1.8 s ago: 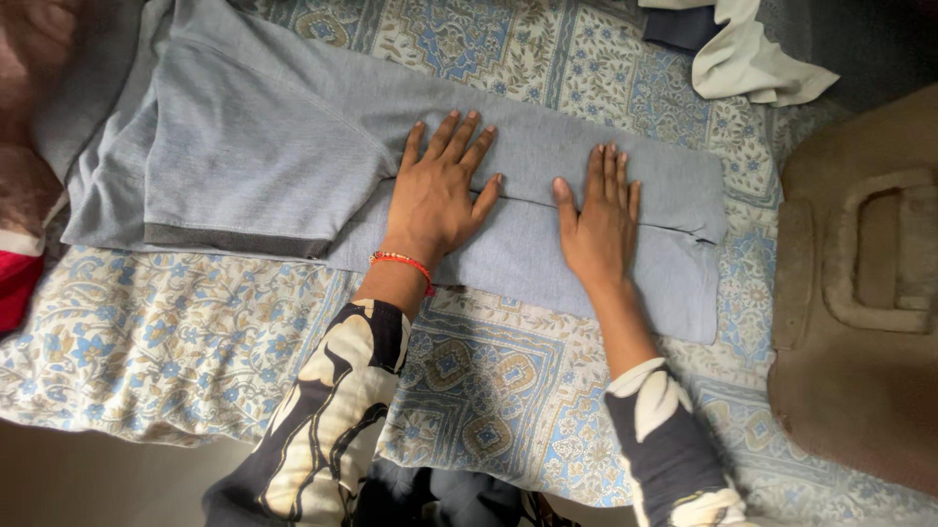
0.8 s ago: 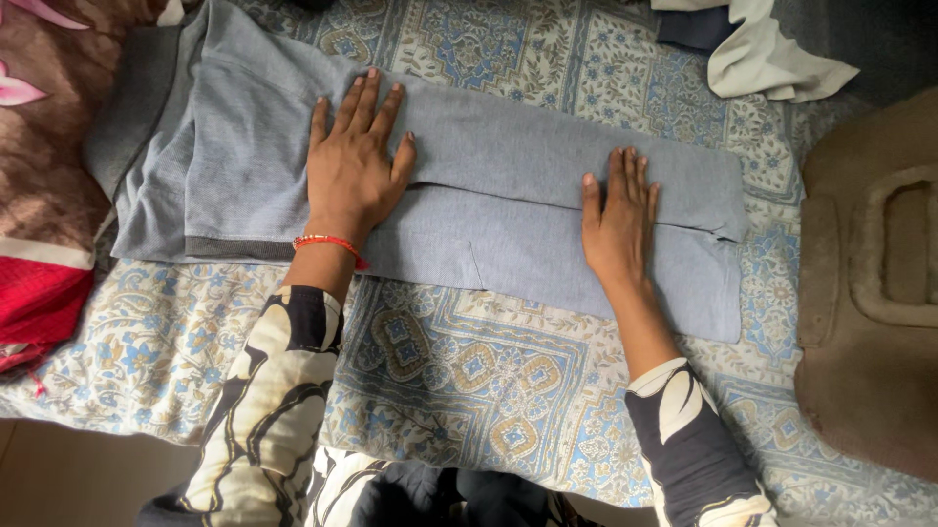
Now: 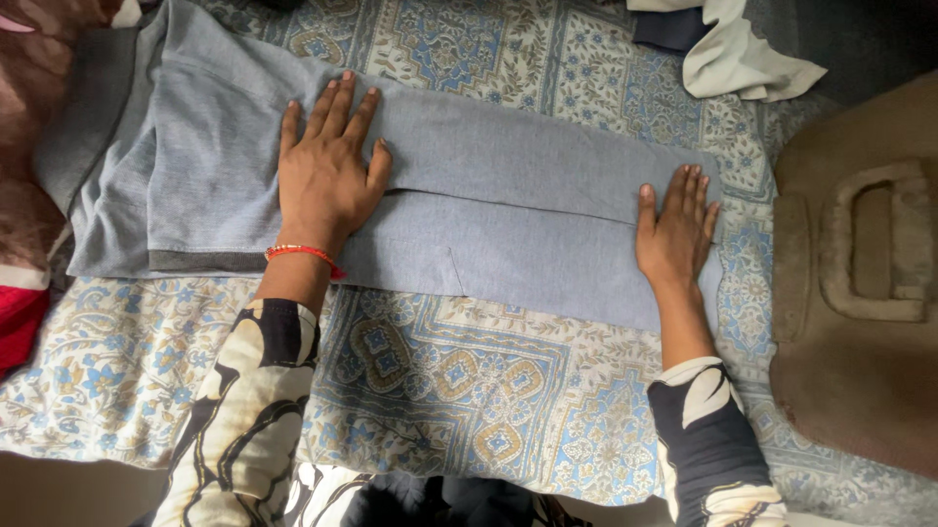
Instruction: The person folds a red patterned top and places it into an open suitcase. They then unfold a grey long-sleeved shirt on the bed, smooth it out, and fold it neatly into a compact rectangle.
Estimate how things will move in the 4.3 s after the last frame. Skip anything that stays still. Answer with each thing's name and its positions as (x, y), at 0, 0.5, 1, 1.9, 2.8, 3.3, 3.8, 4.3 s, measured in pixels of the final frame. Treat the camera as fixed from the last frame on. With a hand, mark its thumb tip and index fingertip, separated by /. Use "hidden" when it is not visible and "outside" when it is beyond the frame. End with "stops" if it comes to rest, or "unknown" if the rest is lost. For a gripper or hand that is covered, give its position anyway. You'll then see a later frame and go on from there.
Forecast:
grey-blue polo shirt with dark collar: (390, 181) (390, 181) (390, 181) (428, 191) (435, 188) (368, 183) (340, 177) (356, 176)
left hand: (379, 144)/(370, 88) (567, 228)/(570, 173) (576, 240)/(576, 187) (576, 244)/(578, 194) (575, 243)/(577, 190) (435, 150)/(482, 155) (480, 190)/(474, 152) (520, 202)/(484, 151)
right hand: (648, 189)/(688, 166) (643, 189)/(683, 169) (664, 200)/(694, 176) (678, 232)/(717, 235) (690, 210)/(712, 210) (546, 170)/(557, 158) (575, 215)/(581, 227) (590, 207)/(602, 217)

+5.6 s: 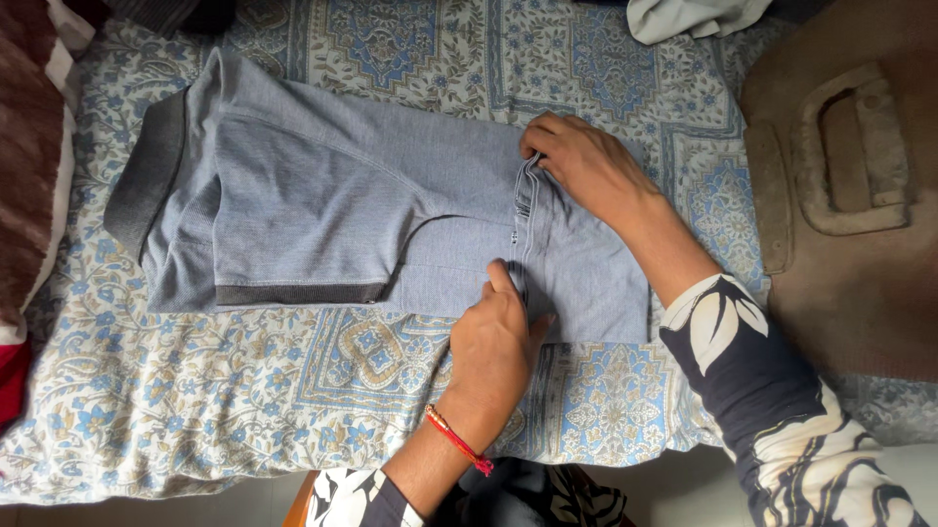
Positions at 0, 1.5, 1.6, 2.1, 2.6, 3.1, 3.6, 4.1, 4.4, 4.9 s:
grey-blue polo shirt with dark collar: (384, 208) (375, 207) (373, 209) (365, 207) (368, 207) (368, 207) (370, 208) (363, 200) (302, 194) (293, 211)
left hand: (549, 322)/(503, 277) (504, 319)/(477, 302) (498, 318)/(473, 300) (484, 317)/(451, 293) (538, 245)/(520, 182) (531, 242)/(516, 182) (532, 244)/(517, 184) (589, 339)/(506, 228) (421, 316)/(347, 218) (207, 309)/(96, 254)
right hand: (544, 167)/(528, 153) (509, 153)/(499, 143) (500, 158)/(491, 148) (498, 149)/(490, 129) (567, 185)/(564, 159) (606, 208)/(635, 198) (601, 208)/(597, 190) (574, 146)/(549, 113) (431, 120)/(383, 68) (189, 129)/(129, 91)

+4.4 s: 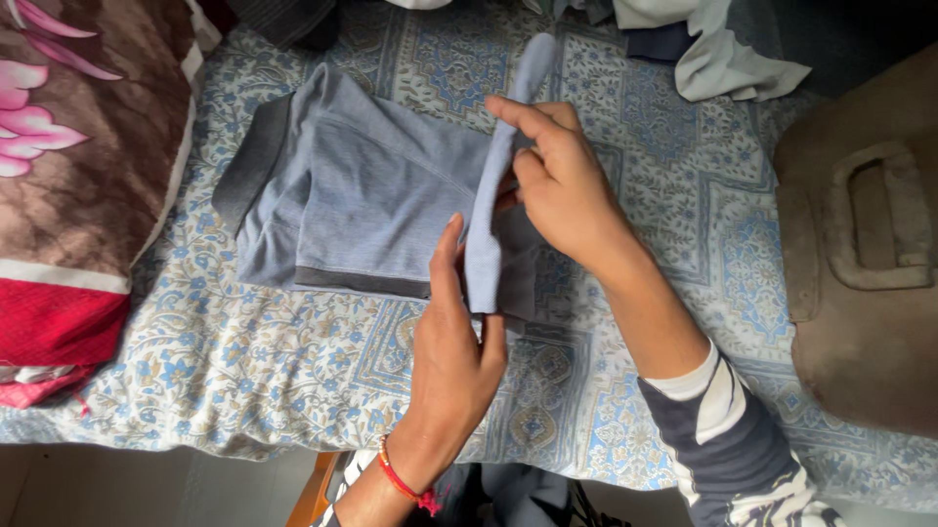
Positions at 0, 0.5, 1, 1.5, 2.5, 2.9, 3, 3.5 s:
grey-blue polo shirt with dark collar: (403, 198) (377, 216) (363, 197) (366, 195) (512, 261) (503, 266) stops
left hand: (489, 313)/(447, 218) (304, 286)/(231, 226) (263, 267)/(190, 241) (286, 248)/(242, 224) (412, 357)/(409, 315) (415, 335)/(392, 323) (411, 332)/(391, 327) (389, 272)/(372, 259)
right hand: (520, 148)/(488, 104) (311, 137)/(273, 102) (334, 98)/(340, 58) (340, 111)/(363, 92) (628, 331)/(623, 303) (599, 308)/(604, 295) (604, 310)/(600, 302) (613, 276)/(620, 259)

